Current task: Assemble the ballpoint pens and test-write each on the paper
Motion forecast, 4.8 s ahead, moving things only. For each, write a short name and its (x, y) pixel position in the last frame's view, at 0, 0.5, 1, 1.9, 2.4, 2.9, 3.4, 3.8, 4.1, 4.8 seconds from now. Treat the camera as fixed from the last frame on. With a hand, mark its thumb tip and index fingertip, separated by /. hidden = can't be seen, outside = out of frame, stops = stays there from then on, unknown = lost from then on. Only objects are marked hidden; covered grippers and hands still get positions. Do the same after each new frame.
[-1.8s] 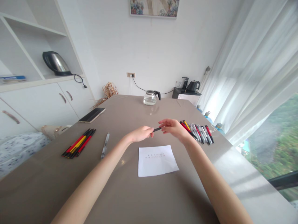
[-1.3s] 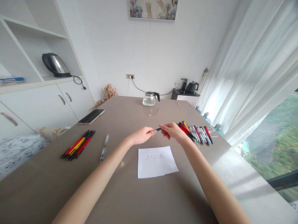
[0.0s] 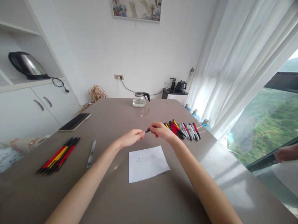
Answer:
yellow pen barrel: hidden hidden hidden (130, 144) (129, 144) (131, 145) (132, 145) (135, 142) (137, 141) (144, 131)
black pen grip with tip: (149, 130) (155, 127) (158, 136) (158, 138) stops
thin ink refill: hidden (145, 132) (142, 131) (144, 133) (144, 133) (146, 132) (152, 125) (155, 132) (155, 136) (154, 138)
black pen end cap with clip: hidden hidden hidden (124, 150) (125, 150) (126, 150) (127, 150) (129, 150) (131, 151) (152, 128)
small metal spring: hidden (148, 130) (146, 128) (147, 131) (154, 130) (154, 139) (154, 139) (154, 139) hidden hidden
left hand: (145, 132)/(142, 139) (143, 134)/(140, 141) (139, 135)/(139, 139) (144, 138)/(142, 141) (142, 138)/(142, 141) (142, 137)/(142, 140) (145, 137)/(145, 139) (142, 135)/(144, 135) (142, 135)/(143, 135) (141, 132)/(140, 133)
right hand: (150, 128)/(149, 130) (157, 126)/(156, 125) (156, 130)/(158, 132) (148, 130)/(147, 133) (154, 128)/(155, 132) (152, 133)/(155, 137) (154, 123)/(152, 125) (154, 132)/(155, 134) (154, 133)/(156, 134) (149, 132)/(150, 129)

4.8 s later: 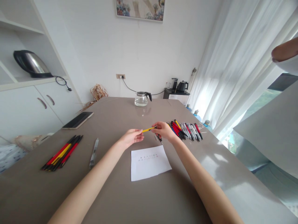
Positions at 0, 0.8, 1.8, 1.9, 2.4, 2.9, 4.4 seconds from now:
black pen end cap with clip: (154, 127) (152, 126) (147, 127) (147, 127) (146, 127) (145, 127) (154, 138)
left hand: (143, 131)/(142, 132) (150, 135)/(152, 137) (149, 131)/(151, 135) (148, 131)/(150, 136) (149, 132)/(149, 137) (147, 130)/(145, 139) (147, 136)/(145, 131)
right hand: (152, 131)/(152, 128) (151, 127)/(150, 124) (148, 129)/(146, 128) (148, 129)/(146, 128) (148, 129)/(145, 129) (147, 127)/(143, 128) (152, 137)/(153, 135)

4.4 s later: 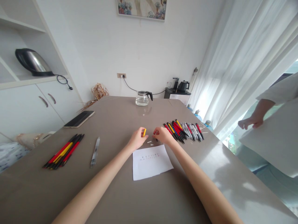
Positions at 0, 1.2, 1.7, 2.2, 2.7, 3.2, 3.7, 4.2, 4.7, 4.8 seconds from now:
yellow pen barrel: (144, 133) (147, 140) (147, 140) (147, 140) (143, 140) (143, 131) (145, 130) stops
small white plastic clicker piece: (149, 142) (149, 142) (149, 142) (149, 142) (150, 143) (148, 138) (151, 125) (149, 124) hidden hidden
left hand: (148, 136)/(146, 131) (147, 130)/(149, 130) (147, 136)/(151, 137) (142, 136)/(147, 137) (141, 139)/(144, 141) (142, 132)/(145, 130) (145, 131)/(149, 130) (149, 132)/(150, 130) (148, 131)/(149, 128) (148, 131)/(148, 127)
right hand: (153, 136)/(154, 135) (160, 133)/(163, 133) (158, 132)/(161, 133) (155, 135)/(156, 135) (152, 143)/(148, 143) (151, 138)/(150, 138) (153, 125)/(149, 123) (152, 124)/(148, 122) (153, 124)/(148, 121) (153, 126)/(150, 126)

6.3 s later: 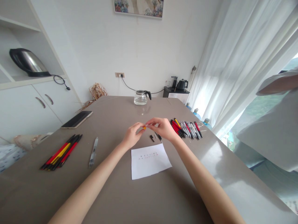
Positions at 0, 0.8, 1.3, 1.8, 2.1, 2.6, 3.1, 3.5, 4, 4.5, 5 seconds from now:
thin ink refill: (156, 135) (156, 135) (156, 135) (156, 135) (155, 134) (156, 134) (158, 129) (155, 116) (149, 122) (147, 123) (145, 125)
small metal spring: hidden hidden hidden hidden hidden hidden hidden (156, 136) (156, 136) (156, 136) (156, 123)
left hand: (144, 129)/(147, 127) (145, 130)/(147, 127) (145, 130)/(147, 127) (146, 130)/(147, 127) (146, 130)/(147, 127) (147, 131)/(148, 128) (148, 132)/(148, 129) (148, 132)/(148, 129) (147, 132)/(148, 128) (146, 131)/(147, 130) (144, 130)/(143, 135)
right hand: (150, 126)/(147, 125) (149, 129)/(144, 127) (149, 128)/(144, 126) (158, 130)/(159, 131) (159, 134)/(159, 134) (160, 137)/(159, 136) (159, 132)/(160, 132) (156, 118)/(156, 119) (155, 128)/(152, 128) (160, 136)/(157, 136) (157, 124)/(154, 120)

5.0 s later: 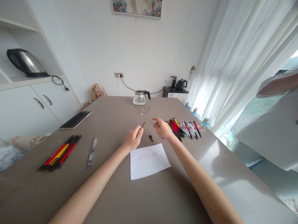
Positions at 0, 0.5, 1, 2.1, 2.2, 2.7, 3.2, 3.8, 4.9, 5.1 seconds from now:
black pen grip with tip: (159, 136) (159, 136) (159, 136) (158, 133) (157, 127) (152, 114) (144, 125) (145, 131) stops
small metal spring: (154, 123) (149, 118) (147, 121) (141, 117) (141, 117) (149, 121) hidden hidden hidden hidden
right hand: (156, 124)/(153, 120) (152, 118)/(150, 116) (150, 120)/(148, 119) (163, 135)/(161, 133) (159, 130)/(158, 129) (155, 116)/(154, 113) (145, 127)/(145, 127) (146, 127)/(150, 137) (149, 126)/(152, 133) (149, 130)/(149, 128)

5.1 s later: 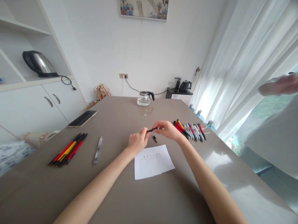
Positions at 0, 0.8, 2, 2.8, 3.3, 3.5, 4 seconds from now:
yellow pen barrel: (146, 132) hidden (131, 125) (135, 130) stops
black pen grip with tip: (152, 129) (151, 131) (133, 117) (122, 118) (120, 120) stops
black pen end cap with clip: (155, 139) (155, 139) (153, 137) (142, 136) (144, 135) stops
left hand: (149, 133)/(147, 132) (147, 133)/(146, 133) (132, 122)/(135, 126) (129, 118)/(129, 128) (129, 121)/(128, 128) stops
right hand: (154, 131)/(154, 128) (153, 128)/(157, 136) (153, 137)/(152, 134) (143, 135)/(142, 135) (144, 136)/(143, 134) (145, 136)/(144, 133) (145, 136)/(145, 131)

